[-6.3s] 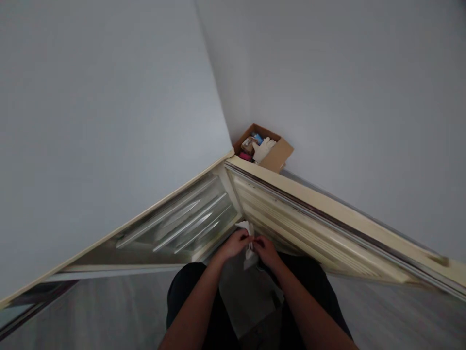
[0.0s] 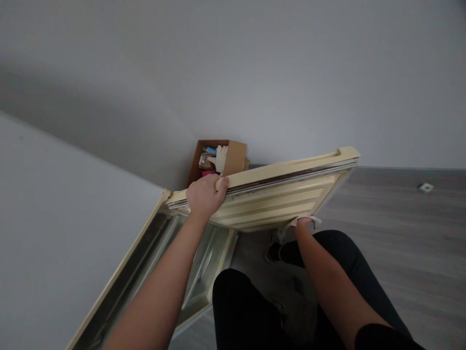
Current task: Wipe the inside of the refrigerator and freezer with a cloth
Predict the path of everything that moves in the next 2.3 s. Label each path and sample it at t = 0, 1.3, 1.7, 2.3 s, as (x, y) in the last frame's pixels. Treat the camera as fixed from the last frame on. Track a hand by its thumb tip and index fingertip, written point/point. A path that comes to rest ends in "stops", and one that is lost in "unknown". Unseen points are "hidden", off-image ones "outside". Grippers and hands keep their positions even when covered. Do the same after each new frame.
white cloth: hidden (401, 215) (360, 220) (368, 310)
cream ribbed freezer door: (266, 197) (266, 226) (268, 243) (260, 283)
left hand: (225, 178)/(220, 185) (219, 185)/(222, 185) (247, 269)/(238, 252) outside

